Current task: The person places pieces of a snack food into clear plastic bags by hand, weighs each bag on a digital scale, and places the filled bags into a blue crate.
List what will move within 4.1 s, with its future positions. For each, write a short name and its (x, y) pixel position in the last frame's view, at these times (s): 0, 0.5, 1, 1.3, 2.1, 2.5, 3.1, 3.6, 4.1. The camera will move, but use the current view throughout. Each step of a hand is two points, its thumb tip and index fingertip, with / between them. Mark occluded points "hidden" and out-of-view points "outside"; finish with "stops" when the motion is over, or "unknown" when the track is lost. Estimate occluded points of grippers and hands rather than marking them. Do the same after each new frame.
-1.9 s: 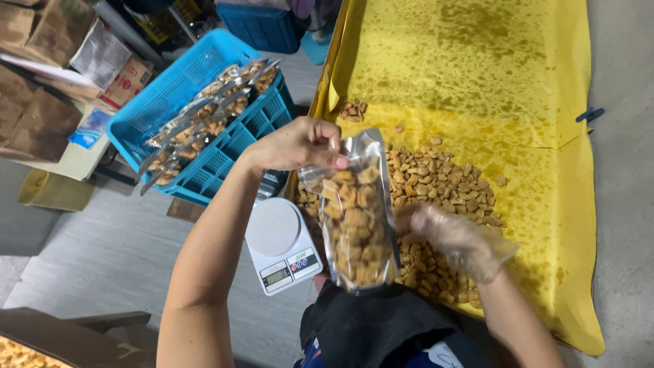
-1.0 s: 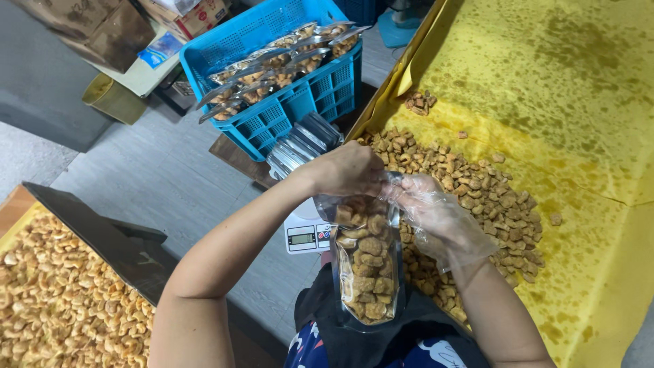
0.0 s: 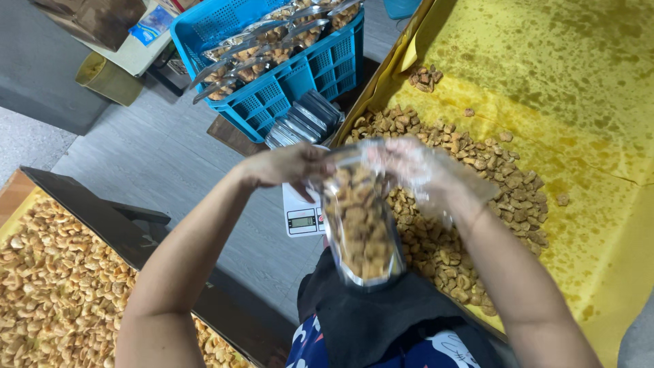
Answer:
clear plastic pouch of snacks: (358, 217) (294, 5) outside (206, 9) (215, 66) stops
clear plastic pouch with silver back: hidden hidden hidden hidden hidden hidden hidden (284, 161) (386, 150)
left hand: (333, 168)/(345, 165) outside outside (195, 5)/outside (214, 78)/(200, 52) (185, 79)/(190, 86) (292, 164)/(295, 165) (280, 165)/(279, 163) (414, 189)/(408, 190)
right hand: (370, 154)/(359, 159) outside outside outside (234, 61)/(214, 49) (236, 52)/(226, 41) (350, 131)/(352, 123) (392, 146)/(388, 135) (448, 207)/(440, 189)

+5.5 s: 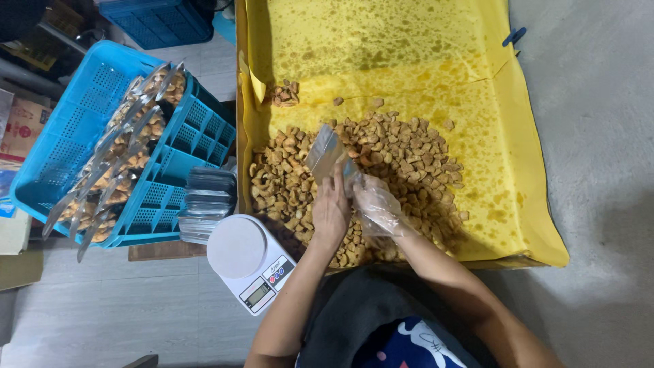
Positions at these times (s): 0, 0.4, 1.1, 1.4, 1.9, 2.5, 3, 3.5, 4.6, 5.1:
clear plastic pouch with silver back: (330, 158) (346, 161) (332, 191) (329, 191) (348, 179) (336, 171) (283, 178) (286, 169) (375, 183) (376, 181)
left hand: (347, 186)/(333, 160) (347, 196)/(324, 168) (291, 193)/(291, 191) (299, 186)/(303, 189) (294, 183)/(301, 183) (331, 193)/(337, 184) (263, 199)/(268, 165) (269, 192)/(270, 161) (382, 193)/(363, 165) (380, 198)/(366, 162)
right hand: (355, 181)/(353, 184) (345, 185)/(346, 179) (391, 215)/(379, 194) (366, 214)/(351, 200) (400, 175)/(388, 177) (347, 199)/(341, 170) (388, 121)/(370, 97) (337, 194)/(333, 165) (420, 141)/(400, 124) (401, 149)/(402, 131)

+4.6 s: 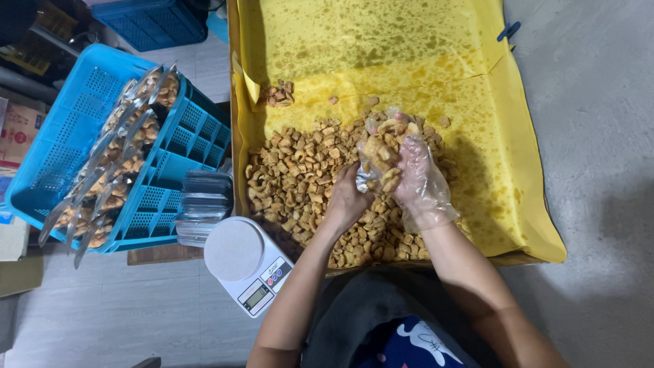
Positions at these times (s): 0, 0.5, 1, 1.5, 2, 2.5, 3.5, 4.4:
clear plastic pouch with silver back: (368, 180) (369, 178) (365, 172) (310, 177) (313, 178) (327, 179) (370, 175) (374, 178)
handful of golden snack pieces: hidden hidden hidden hidden hidden (376, 206) (384, 159) hidden
left hand: (375, 190)/(356, 162) (373, 195)/(358, 159) (370, 188)/(355, 155) (306, 197)/(291, 162) (306, 193)/(291, 161) (322, 198)/(311, 160) (374, 194)/(367, 156) (366, 193)/(372, 164)
right hand: (408, 137)/(390, 120) (391, 146)/(392, 127) (406, 140)/(390, 121) (371, 209)/(398, 180) (351, 216)/(368, 182) (377, 222)/(360, 188) (407, 132)/(393, 134) (464, 139)/(447, 135)

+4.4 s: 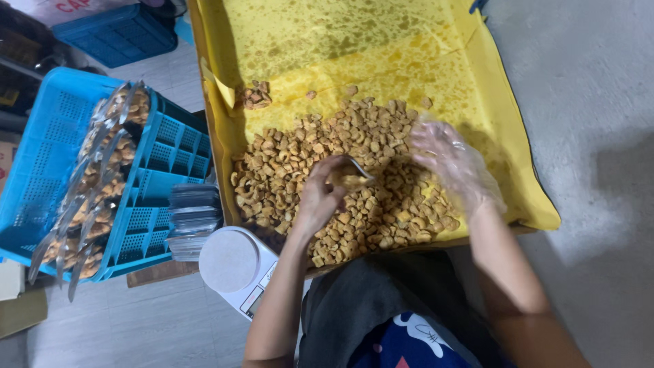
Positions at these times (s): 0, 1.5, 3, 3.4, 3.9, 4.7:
clear plastic pouch with silver back: (350, 176) (337, 180) (299, 187) (306, 190) (309, 192) (302, 193)
left hand: (344, 192)/(346, 162) (339, 195)/(325, 161) (284, 200)/(281, 166) (295, 200)/(291, 169) (298, 217)/(299, 173) (288, 214)/(289, 178)
right hand: (432, 125)/(418, 123) (372, 117)/(339, 125) (421, 200)/(415, 190) (423, 198)/(423, 182) (408, 188)/(409, 172) (449, 167)/(447, 156)

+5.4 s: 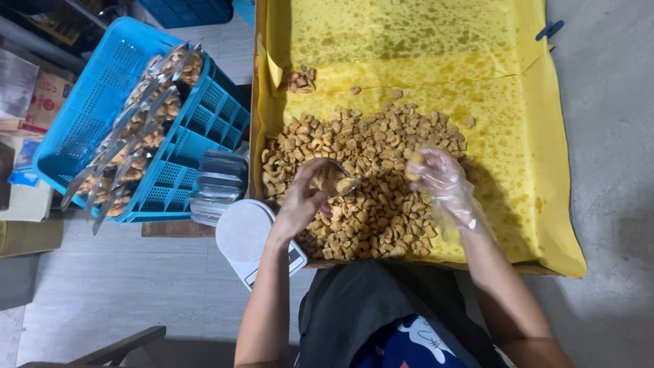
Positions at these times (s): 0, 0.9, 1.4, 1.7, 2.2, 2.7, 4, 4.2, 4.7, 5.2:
clear plastic pouch with silver back: (334, 181) (285, 200) (214, 240) (218, 235) (218, 235) (218, 235) (206, 233) (210, 232) (220, 233) (223, 220)
golden snack piece: hidden hidden hidden hidden hidden hidden (192, 216) (162, 250) (162, 250) hidden
left hand: (323, 197)/(327, 162) (264, 221)/(267, 186) (183, 258)/(171, 229) (184, 258)/(168, 237) (315, 348)/(317, 334) (270, 293)/(264, 280) (198, 235)/(182, 205) (176, 251)/(161, 224) (185, 248)/(189, 243) (202, 233)/(202, 227)
right hand: (432, 160)/(424, 171) (378, 187)/(372, 177) (352, 195)/(345, 186) (354, 199)/(350, 190) (355, 199)/(351, 190) (331, 204)/(328, 204) (213, 206)/(200, 191) (248, 188)/(244, 179) (336, 209)/(334, 196) (330, 210)/(329, 202)

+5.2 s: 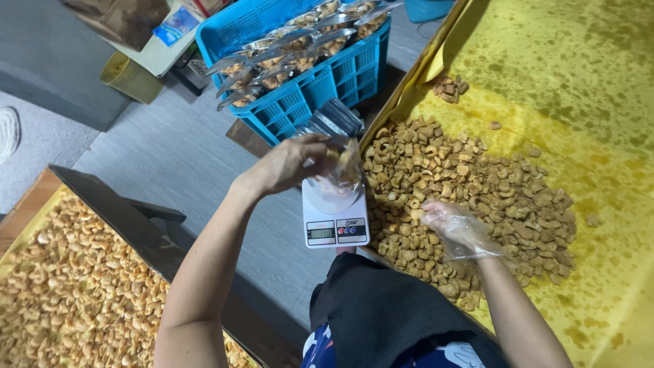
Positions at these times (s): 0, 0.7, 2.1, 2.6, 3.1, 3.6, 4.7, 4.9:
clear plastic pouch with silver back: (337, 169) (431, 103) (439, 111) (432, 102) (439, 70) (464, 109) (485, 194) (474, 190)
small golden snack piece: hidden hidden hidden hidden hidden hidden (491, 142) (511, 167)
left hand: (328, 168)/(329, 164) (421, 60)/(416, 52) (451, 83)/(457, 57) (437, 64)/(430, 46) (460, 137)/(427, 67) (452, 144)/(427, 73) (469, 156)/(484, 136) (491, 168)/(523, 157)
right hand: (420, 220)/(419, 211) (481, 157)/(450, 145) (465, 168)/(447, 154) (470, 167)/(451, 150) (480, 149)/(458, 129) (489, 165)/(464, 150) (529, 232)/(518, 209) (519, 223)/(505, 198)

